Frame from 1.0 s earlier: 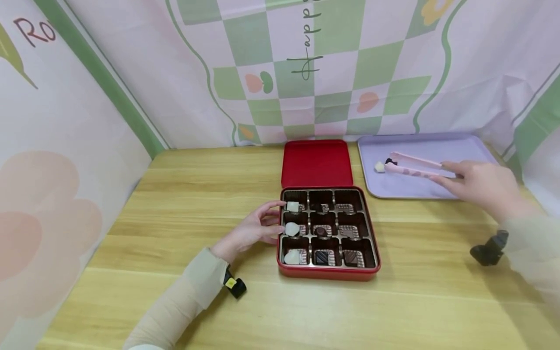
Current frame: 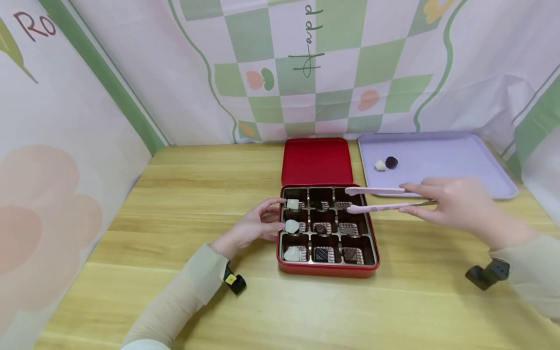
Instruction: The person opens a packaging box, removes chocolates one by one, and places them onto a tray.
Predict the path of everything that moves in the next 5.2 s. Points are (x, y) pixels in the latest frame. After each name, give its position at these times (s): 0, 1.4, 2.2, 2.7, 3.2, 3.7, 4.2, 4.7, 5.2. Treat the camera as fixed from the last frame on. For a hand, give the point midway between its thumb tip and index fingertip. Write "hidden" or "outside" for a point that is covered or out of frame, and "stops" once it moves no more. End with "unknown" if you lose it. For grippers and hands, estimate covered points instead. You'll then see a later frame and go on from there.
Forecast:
pink tongs: (387, 199) (388, 233) (375, 244) (370, 245) (376, 239) (382, 224) (387, 208) (403, 192) (427, 171)
square brown chocolate: (350, 254) (350, 254) (350, 254) (349, 254) (348, 251) (349, 238) (354, 219) (368, 198) (393, 175)
right hand: (415, 200) (413, 232) (395, 238) (389, 241) (405, 235) (413, 225) (418, 212) (436, 198) (461, 179)

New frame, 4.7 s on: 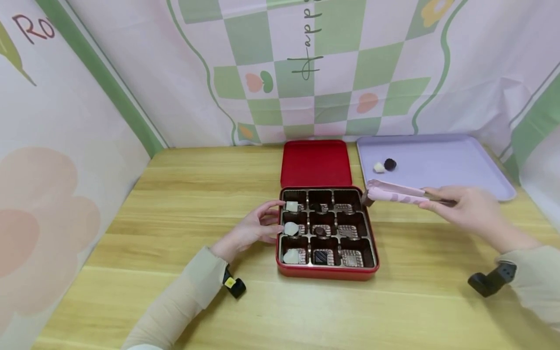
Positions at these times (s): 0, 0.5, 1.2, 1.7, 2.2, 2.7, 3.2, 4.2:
pink tongs: (402, 193) (425, 173) (436, 164) (433, 163) (436, 159) (432, 156) (409, 162) (345, 192)
square brown chocolate: (367, 200) (391, 177) (406, 166) (405, 168) stops
right hand: (435, 199) (459, 181) (464, 170) (460, 169) (464, 166) (463, 164) (436, 167) (370, 190)

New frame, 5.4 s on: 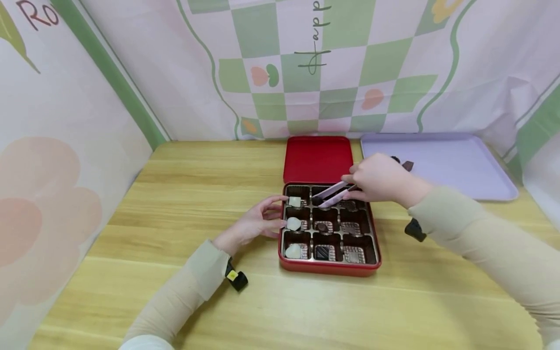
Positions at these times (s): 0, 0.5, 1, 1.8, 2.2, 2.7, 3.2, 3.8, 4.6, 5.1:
pink tongs: (336, 193) (335, 194) (339, 196) (369, 181) (400, 177) (435, 165) (448, 164) (447, 171) (457, 159) (441, 156)
oval dark chocolate: (317, 201) (316, 200) (317, 196) (344, 175) (375, 168) (412, 154) (427, 152) (426, 160) (422, 164) (422, 164)
right hand: (358, 189) (358, 190) (367, 194) (401, 185) (430, 182) (466, 172) (475, 172) (474, 175) (486, 172) (472, 168)

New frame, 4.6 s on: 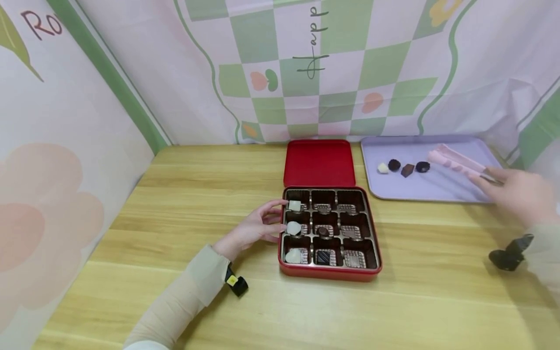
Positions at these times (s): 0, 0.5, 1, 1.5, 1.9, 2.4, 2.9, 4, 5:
pink tongs: (458, 161) (442, 158) (408, 165) (378, 180) (359, 197) (348, 212) (345, 214) (338, 219) (335, 218)
right hand: (488, 174) (474, 170) (437, 173) (405, 183) (388, 195) (373, 208) (368, 208) (358, 212) (357, 210)

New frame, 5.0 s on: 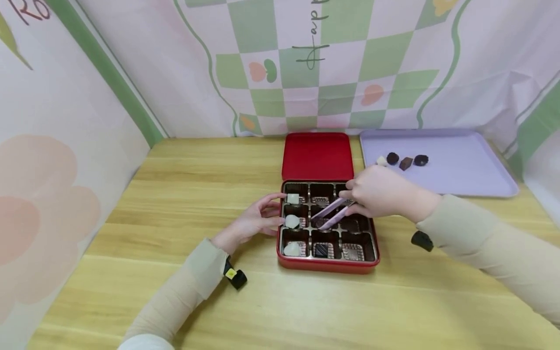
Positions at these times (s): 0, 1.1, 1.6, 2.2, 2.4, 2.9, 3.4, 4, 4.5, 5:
pink tongs: (334, 212) (344, 198) (362, 190) (395, 178) (404, 175) (410, 176) (408, 177) (408, 173) (399, 179) (375, 191)
round brown chocolate: (318, 222) (316, 201) (332, 189) (364, 172) (373, 169) (381, 171) (378, 174) stops
right hand: (357, 204) (376, 196) (395, 192) (426, 184) (432, 182) (439, 183) (434, 182) (437, 180) (425, 184) (405, 194)

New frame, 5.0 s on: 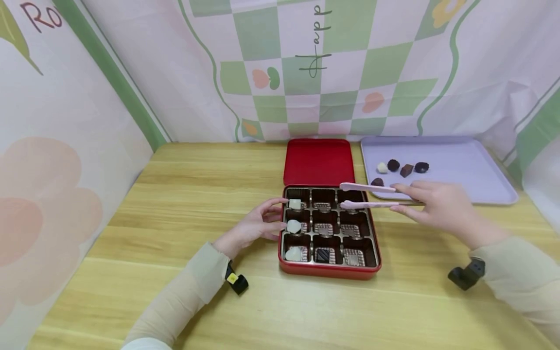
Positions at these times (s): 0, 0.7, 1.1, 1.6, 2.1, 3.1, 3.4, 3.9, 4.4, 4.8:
pink tongs: (376, 196) (356, 219) (351, 232) (345, 240) (343, 241) (340, 243) (341, 243) (341, 242) (343, 233) (346, 229)
striped square dark chocolate: (322, 255) (322, 255) (322, 255) (322, 255) (322, 255) (322, 255) (321, 253) (315, 251) (317, 240) (319, 235)
right hand: (406, 200) (386, 216) (378, 227) (371, 231) (365, 232) (363, 238) (363, 237) (367, 234) (371, 227) (376, 225)

